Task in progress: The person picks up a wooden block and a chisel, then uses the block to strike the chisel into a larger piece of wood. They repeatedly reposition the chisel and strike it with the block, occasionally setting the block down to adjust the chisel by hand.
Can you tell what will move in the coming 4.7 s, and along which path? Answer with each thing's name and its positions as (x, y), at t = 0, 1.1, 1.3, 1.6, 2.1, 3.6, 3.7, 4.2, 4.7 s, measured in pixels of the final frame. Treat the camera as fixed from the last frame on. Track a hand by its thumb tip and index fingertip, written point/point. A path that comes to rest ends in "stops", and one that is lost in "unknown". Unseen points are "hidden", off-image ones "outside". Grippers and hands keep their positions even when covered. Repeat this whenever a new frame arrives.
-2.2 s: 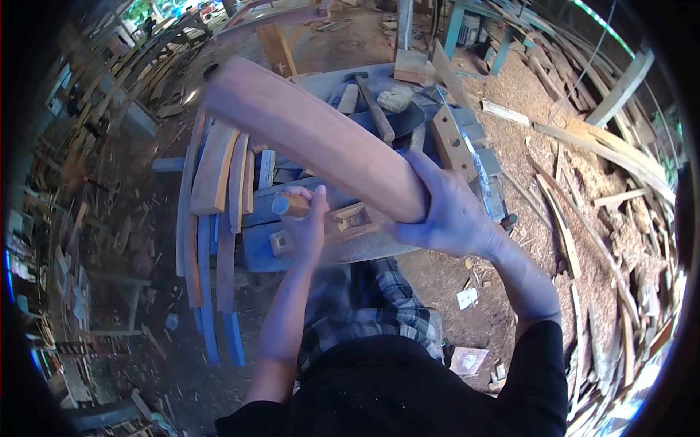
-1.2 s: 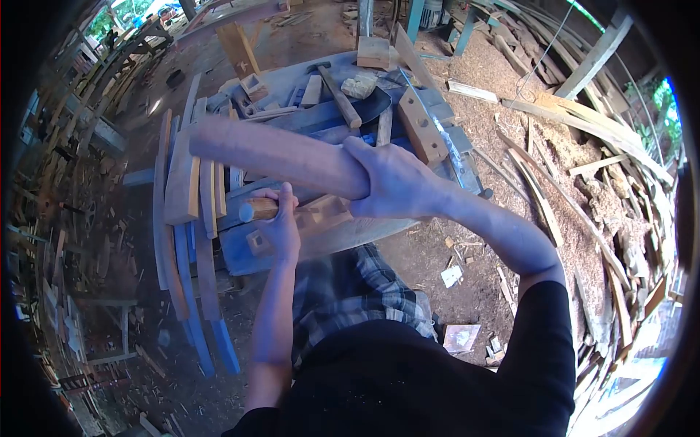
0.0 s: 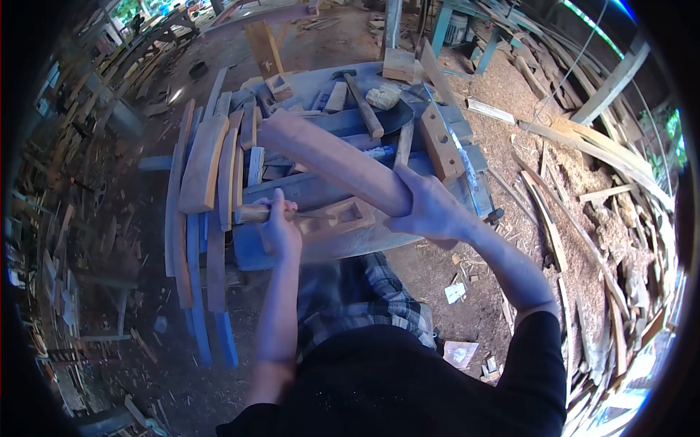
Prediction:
long curved wooden striking block: (355, 175) (461, 162) (473, 163) (434, 181) (470, 185) (512, 185) (520, 194) (492, 186) (489, 202)
wooden-handled chisel: (271, 214) (366, 200) (365, 200) (356, 203) (389, 227) (372, 203) (373, 202) (376, 213) (371, 213)
left hand: (281, 191)/(272, 201) (381, 190)/(368, 190) (380, 190)/(365, 188) (375, 192)/(359, 186) (405, 229)/(397, 217) (401, 196)/(376, 189) (398, 195)/(375, 189) (401, 210)/(379, 201) (393, 207)/(374, 202)
right hand: (392, 224)/(397, 185) (440, 246)/(464, 204) (444, 247)/(476, 195) (432, 257)/(448, 210) (449, 260)/(466, 224) (463, 256)/(486, 210) (457, 255)/(479, 211) (456, 255)/(478, 215) (446, 277)/(469, 232)

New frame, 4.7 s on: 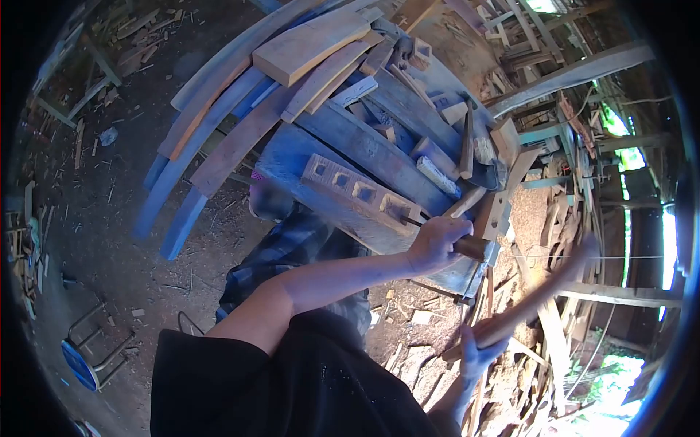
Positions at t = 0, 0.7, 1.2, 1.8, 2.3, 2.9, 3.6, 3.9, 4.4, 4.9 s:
long curved wooden striking block: (528, 306) (512, 305) (504, 302) (518, 317) (490, 300) (494, 300) (514, 286) (487, 233) (545, 232) (502, 226)
wooden-handled chisel: (450, 238) (446, 247) (445, 255) (448, 257) (446, 244) (453, 186) (456, 197) (459, 191) (456, 191) (454, 182)
left hand: (467, 249)/(464, 235) (459, 258)/(458, 248) (455, 267)/(462, 256) (457, 269)/(464, 257) (464, 255)/(462, 244) (481, 195)/(474, 175) (478, 206)/(477, 189) (478, 200)/(477, 185) (474, 199)/(473, 183) (476, 184)/(469, 173)
right hand: (461, 329)/(495, 310) (459, 335)/(486, 324) (451, 331)/(479, 317) (461, 339)/(495, 322) (448, 328)/(475, 319) (455, 329)/(478, 315) (469, 320)/(494, 304) (468, 285)/(495, 258) (508, 278)/(530, 261) (484, 264)/(508, 240)

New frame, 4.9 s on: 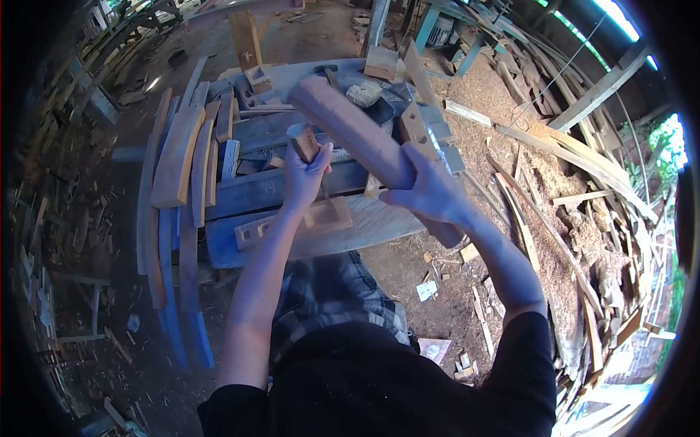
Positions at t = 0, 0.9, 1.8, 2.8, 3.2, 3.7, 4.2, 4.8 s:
long curved wooden striking block: (374, 153) (395, 197) (345, 231) (384, 226) (384, 226) (462, 173) (426, 196) (421, 200)
wooden-handled chisel: (313, 161) (230, 338) (203, 365) (292, 187) (297, 189) (328, 199) (336, 201) (341, 202)
left hand: (330, 144)/(319, 142) outside/(196, 430) outside (317, 171)/(306, 182) (321, 173)/(310, 183) (354, 185)/(340, 185) (360, 194)/(345, 187) (363, 194)/(348, 189)
right hand: (387, 198)/(398, 155) (396, 237)/(409, 209) (347, 263)/(350, 234) (379, 277)/(383, 246) (378, 277)/(383, 245) (401, 249)/(420, 208) (412, 254)/(425, 217) (414, 256)/(430, 210)

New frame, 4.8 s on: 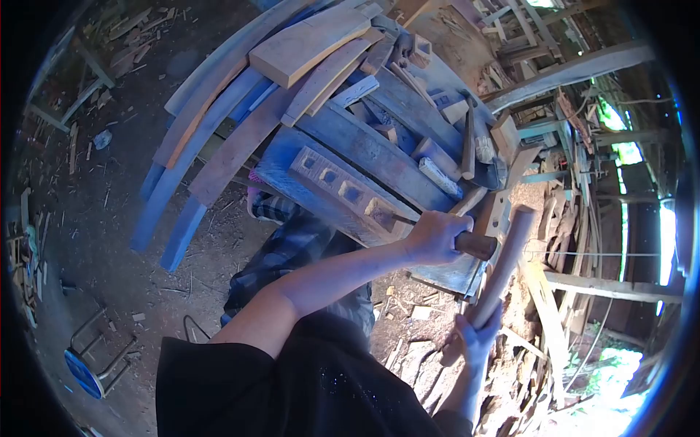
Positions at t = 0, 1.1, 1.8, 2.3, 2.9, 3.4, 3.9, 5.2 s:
long curved wooden striking block: (495, 284) (536, 310) (550, 332) (539, 318) (532, 312) (535, 308) (549, 321) (516, 297)
wooden-handled chisel: (446, 235) (444, 238) (445, 243) (443, 256) (448, 250) (449, 240) (446, 228) (447, 245)
left hand: (468, 246)/(462, 233) (460, 251)/(460, 239) (463, 254)/(461, 243) (456, 268)/(462, 256) (464, 262)/(468, 248) (469, 251)/(465, 240) (469, 233)/(462, 223) (460, 259)/(464, 245)
right hand: (462, 318)/(491, 294) (485, 325)/(509, 307) (491, 332)/(515, 315) (487, 334)/(513, 314) (480, 333)/(506, 314) (484, 329)/(510, 310) (479, 321)/(510, 297) (469, 321)/(499, 304)

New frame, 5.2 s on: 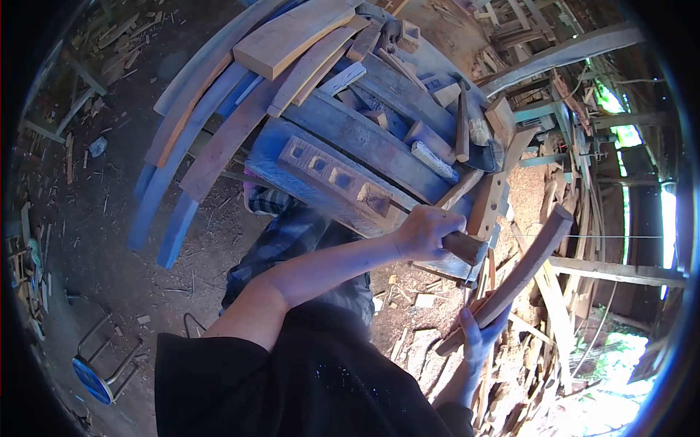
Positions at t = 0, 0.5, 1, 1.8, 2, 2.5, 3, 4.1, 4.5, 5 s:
long curved wooden striking block: (514, 284) (541, 312) (489, 273) (544, 323) (506, 278) (487, 295) (526, 303) (508, 303) (476, 284) (476, 285)
left hand: (454, 245)/(457, 231) (459, 240)/(454, 228) (458, 237)/(451, 226) (457, 237)/(451, 227) (455, 234)/(451, 226) (456, 237)/(452, 229) (453, 240)/(452, 231) (444, 250)/(452, 237) (442, 252)/(451, 239) (439, 257)/(448, 244)
right hand: (465, 310)/(496, 291) (465, 312)/(493, 293) (454, 308)/(487, 285) (468, 316)/(496, 296) (460, 310)/(492, 291) (450, 307)/(483, 281) (473, 313)/(505, 290) (455, 304)/(474, 291) (437, 307)/(462, 294) (444, 301)/(460, 293)

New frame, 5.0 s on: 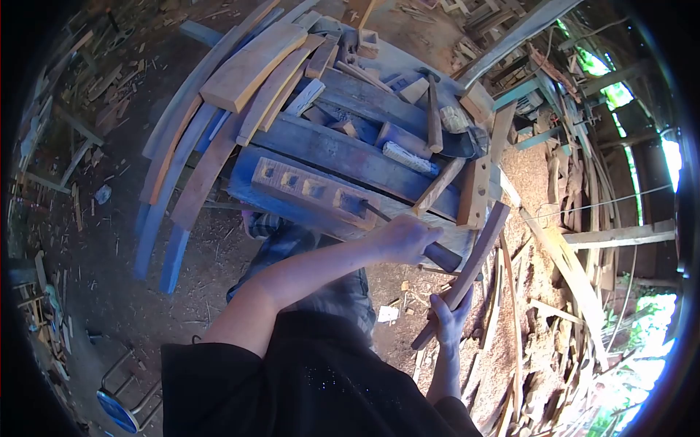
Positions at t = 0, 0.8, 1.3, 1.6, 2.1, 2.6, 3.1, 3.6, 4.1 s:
long curved wooden striking block: (467, 275) (471, 271) (505, 191) (449, 167) (457, 159) (452, 174) (480, 158) (453, 178) (467, 163)
wooden-handled chisel: (413, 239) (388, 162) (391, 160) (383, 153) (378, 153) (380, 160) (384, 162) (385, 149) (384, 152)
left hand: (423, 252)/(429, 237) (416, 161)/(405, 150) (419, 158)/(405, 155) (411, 152)/(399, 149) (403, 151)/(395, 144) (404, 156)/(398, 144) (408, 162)/(401, 154) (411, 144)/(402, 133) (410, 148)/(398, 145)
right hand: (433, 297)/(452, 286) (435, 296)/(453, 282) (468, 254)/(501, 220) (447, 218)/(473, 183) (445, 224)/(474, 188) (447, 221)/(475, 186) (462, 227)/(493, 188) (442, 211)/(464, 182) (453, 218)/(479, 185)

